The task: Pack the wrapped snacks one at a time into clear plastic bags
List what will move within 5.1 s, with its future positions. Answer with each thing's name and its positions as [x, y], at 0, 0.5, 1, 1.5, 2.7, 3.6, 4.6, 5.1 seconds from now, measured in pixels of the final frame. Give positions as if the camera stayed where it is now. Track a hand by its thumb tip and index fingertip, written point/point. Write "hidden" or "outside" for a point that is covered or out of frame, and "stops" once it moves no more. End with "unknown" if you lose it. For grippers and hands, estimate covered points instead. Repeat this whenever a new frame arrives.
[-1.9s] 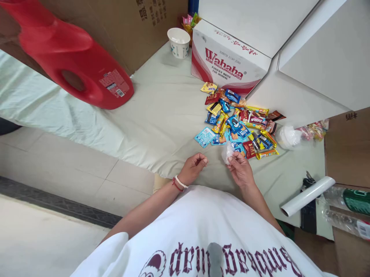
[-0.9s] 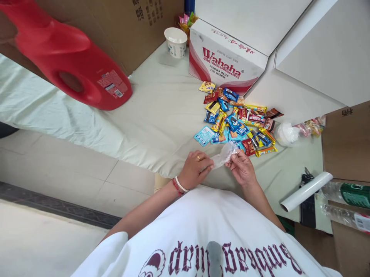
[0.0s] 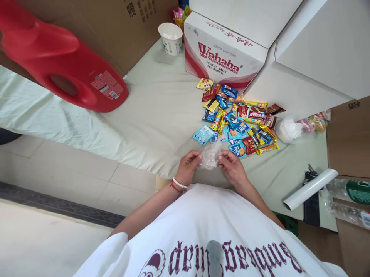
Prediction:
clear plastic wrap sheet: [211, 155] [214, 157] [215, 154] [206, 155] [218, 156] [208, 159] [211, 164] [214, 160]
left hand: [203, 155]/[201, 159] [204, 149]/[203, 149] [200, 146]/[197, 149] [197, 143]/[195, 148] [197, 149]/[206, 148] [213, 181]/[222, 175] [195, 149]/[197, 139] [191, 156]/[195, 154]
right hand: [218, 157]/[219, 157] [229, 164]/[229, 163] [231, 165]/[230, 166] [219, 162]/[218, 163] [237, 152]/[238, 153] [220, 159]/[219, 154] [229, 149]/[228, 153] [262, 131]/[260, 133]

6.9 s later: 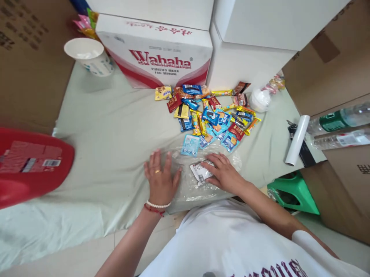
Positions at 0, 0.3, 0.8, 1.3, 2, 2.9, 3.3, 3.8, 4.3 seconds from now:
clear plastic wrap sheet: [205, 175] [208, 177] [209, 180] [205, 179] [210, 175] [209, 163] [212, 164] [205, 168] [213, 165]
red and white snack packet: [201, 172] [206, 170] [206, 170] [204, 173] [209, 168] [209, 168] [209, 168] [204, 168] [209, 164]
left hand: [178, 169]/[170, 152] [191, 207]/[194, 190] [181, 206]/[180, 197] [197, 206]/[192, 204] [182, 201]/[188, 196] [185, 163]/[173, 150] [184, 163]/[182, 166] [175, 169]/[179, 165] [211, 169]/[214, 163]
right hand: [208, 179]/[203, 164] [234, 193]/[228, 180] [241, 180]/[236, 182] [213, 178]/[204, 168] [239, 188]/[235, 189] [223, 148]/[220, 143] [208, 148]/[206, 149] [215, 177]/[201, 177] [223, 172]/[214, 168]

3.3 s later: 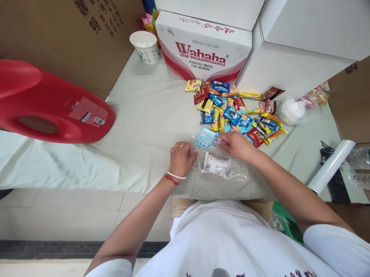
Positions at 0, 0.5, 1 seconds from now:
clear plastic wrap sheet: [221, 162] [213, 163] [222, 162]
left hand: [195, 153]/[192, 155] [185, 155]/[189, 153] [218, 166]/[223, 161]
right hand: [221, 145]/[219, 146] [221, 175]/[206, 171] [230, 172]/[222, 166]

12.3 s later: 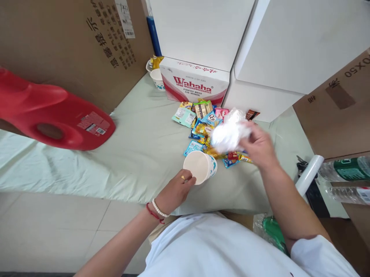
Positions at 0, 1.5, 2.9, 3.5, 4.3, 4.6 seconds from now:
white paper bowl with teal print: [199, 167] [293, 105] stops
crumpled wad of plastic bags: [229, 134] [215, 126] stops
small clear plastic bag: hidden hidden [230, 128] [203, 171] [219, 171] [219, 171]
left hand: [187, 182]/[197, 181] [174, 176]/[173, 171] [191, 168]/[197, 168] [204, 163]/[200, 173] [165, 82]/[162, 77] [158, 88]/[157, 89]
right hand: [236, 137]/[234, 123] [304, 90]/[300, 90] [234, 134]/[237, 133] [203, 174]/[205, 167] [222, 171]/[222, 170] [223, 170]/[223, 167]

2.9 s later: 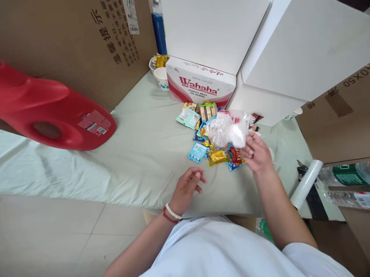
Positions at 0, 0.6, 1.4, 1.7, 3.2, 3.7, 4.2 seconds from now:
white paper bowl with teal print: [162, 78] [162, 78] [159, 75] [157, 83] [219, 176] [327, 163] hidden
small clear plastic bag: [239, 133] [211, 176] [223, 174] [224, 174] [263, 151] [361, 181] [319, 122]
left hand: [200, 173]/[204, 172] [213, 168]/[207, 177] [170, 82]/[167, 77] [163, 88]/[161, 89] [205, 191]/[214, 190] [215, 186]/[220, 186] [208, 190]/[211, 190]
right hand: [243, 139]/[246, 138] [211, 178]/[212, 171] [227, 175]/[226, 174] [228, 174]/[227, 170] [244, 150]/[243, 131] [329, 150]/[316, 156] [326, 107]/[313, 109]

